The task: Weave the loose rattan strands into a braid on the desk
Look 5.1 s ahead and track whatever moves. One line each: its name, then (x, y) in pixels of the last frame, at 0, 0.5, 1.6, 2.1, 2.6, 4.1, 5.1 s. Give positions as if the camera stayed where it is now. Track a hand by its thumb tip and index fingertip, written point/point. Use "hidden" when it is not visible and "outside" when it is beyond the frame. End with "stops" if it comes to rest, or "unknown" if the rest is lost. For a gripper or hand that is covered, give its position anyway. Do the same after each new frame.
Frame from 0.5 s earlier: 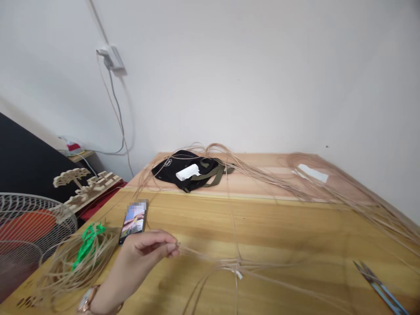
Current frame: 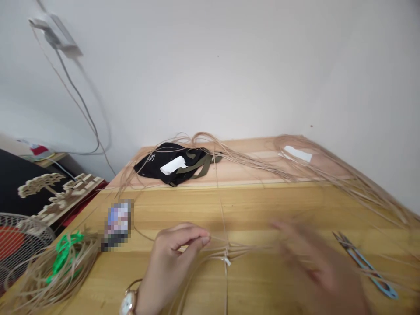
long tan rattan strand: (246, 248) (225, 242) (236, 235) (239, 236) (235, 235) (229, 228) (238, 232)
left hand: (207, 239)/(212, 242) (218, 241)/(224, 243) (227, 237)/(222, 248) (230, 240)/(225, 248) (239, 250)/(234, 250) (231, 241)/(226, 238) (232, 240)/(232, 242)
right hand: (269, 251)/(259, 233) (237, 246)/(228, 243) (241, 235)/(236, 238) (243, 236)/(238, 238) (235, 233)/(230, 237) (230, 231)/(224, 231) (242, 234)/(237, 242)

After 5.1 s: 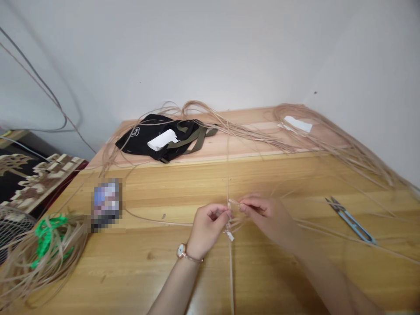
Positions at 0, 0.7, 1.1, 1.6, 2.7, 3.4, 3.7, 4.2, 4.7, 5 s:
long tan rattan strand: (238, 204) (240, 209) (240, 210) (237, 214) (237, 216) (235, 218) (233, 220) (229, 219) stops
right hand: (243, 205)/(237, 214) (243, 209)/(248, 221) (242, 210)/(249, 223) (241, 212)/(248, 226) (242, 216)/(242, 225) (235, 219)/(238, 233) (234, 222)/(233, 228) (231, 220)/(228, 227) (229, 219)/(229, 224) (230, 218)/(230, 223)

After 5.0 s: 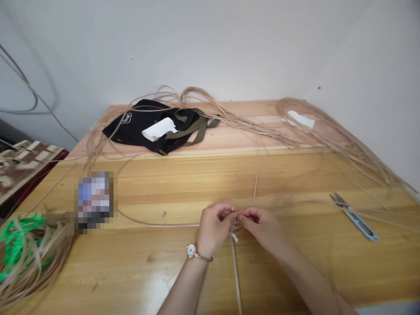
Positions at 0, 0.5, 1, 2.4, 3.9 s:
long tan rattan strand: (239, 214) (240, 216) (241, 214) (232, 200) (262, 148)
right hand: (238, 216)/(237, 221) (238, 221)/(239, 223) (241, 217)/(241, 220) (234, 181)/(230, 187) (257, 162)/(263, 173)

